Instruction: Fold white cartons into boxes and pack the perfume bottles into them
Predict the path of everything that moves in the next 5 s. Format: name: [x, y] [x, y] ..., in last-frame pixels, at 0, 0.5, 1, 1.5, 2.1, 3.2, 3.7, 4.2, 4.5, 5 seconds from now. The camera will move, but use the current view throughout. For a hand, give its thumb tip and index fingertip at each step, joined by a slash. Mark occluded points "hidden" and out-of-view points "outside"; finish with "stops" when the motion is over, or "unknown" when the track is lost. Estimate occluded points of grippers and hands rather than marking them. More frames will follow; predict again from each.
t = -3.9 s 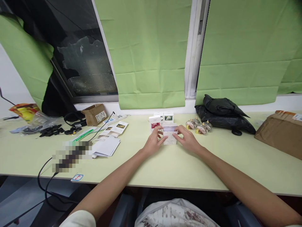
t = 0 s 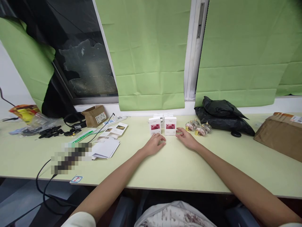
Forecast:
round glass perfume bottle with pink label: [190, 126] [190, 126] [189, 125] [189, 126] [189, 126] [186, 131] [174, 140] [166, 142] stops
right hand: [176, 134]/[176, 129] [184, 129]/[184, 124] [187, 128]/[189, 122] [187, 128]/[188, 122] [189, 127]/[188, 122] [184, 130]/[187, 129] [174, 137]/[173, 136] [170, 143]/[167, 138] [170, 143]/[167, 138] [172, 141]/[170, 138]

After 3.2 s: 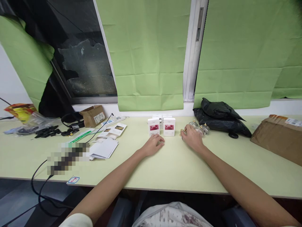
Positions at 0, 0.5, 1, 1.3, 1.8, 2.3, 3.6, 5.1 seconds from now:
round glass perfume bottle with pink label: [185, 132] [172, 140] [165, 143] stops
right hand: [183, 131]/[185, 130] [172, 138]/[172, 137] [168, 144]/[166, 139] [169, 144]/[166, 139] [170, 141]/[169, 139] [171, 141]/[170, 142] [172, 143]/[168, 139] [182, 136]/[181, 136]

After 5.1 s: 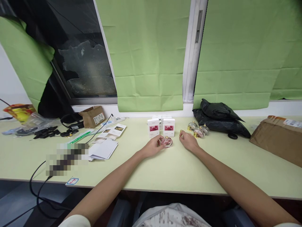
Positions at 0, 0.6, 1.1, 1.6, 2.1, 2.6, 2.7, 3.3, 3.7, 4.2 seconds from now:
right hand: [181, 137]/[181, 137] [173, 136]/[172, 135] [172, 138]/[169, 136] [172, 137]/[170, 138] [171, 137]/[169, 138] [172, 138]/[168, 137] [172, 138]/[168, 138] [170, 141]/[168, 139] [170, 142]/[168, 139] [169, 145]/[169, 139]

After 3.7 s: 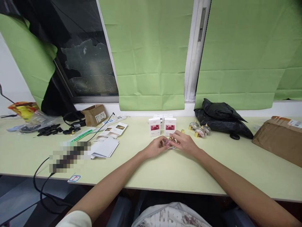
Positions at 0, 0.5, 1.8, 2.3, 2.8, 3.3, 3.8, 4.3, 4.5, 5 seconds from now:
right hand: [171, 141]/[169, 138] [170, 144]/[170, 138] [170, 145]/[171, 140] [170, 145]/[171, 141] [170, 143]/[171, 140] [170, 143]/[171, 140] [176, 136]/[175, 132] [182, 135]/[181, 127] [181, 136]/[180, 129] [181, 136]/[180, 131]

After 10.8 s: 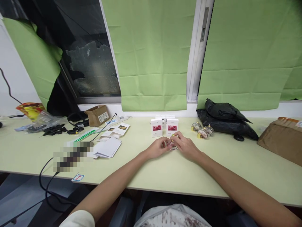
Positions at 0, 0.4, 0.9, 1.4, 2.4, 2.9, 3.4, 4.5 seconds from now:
round glass perfume bottle with pink label: [172, 145] [172, 145] [173, 144] [173, 142] [170, 138] [172, 140] [173, 143] [175, 144]
left hand: [173, 147]/[172, 143] [173, 147]/[172, 143] [173, 146]/[172, 143] [172, 146]/[170, 144] [165, 137]/[167, 134] [169, 142]/[169, 139] [171, 147]/[170, 141] [157, 131]/[149, 124]
right hand: [175, 141]/[171, 140] [176, 142]/[171, 140] [176, 141]/[172, 139] [179, 136]/[175, 134] [179, 134]/[178, 133] [179, 134]/[177, 134] [178, 136]/[175, 136] [178, 135]/[173, 133]

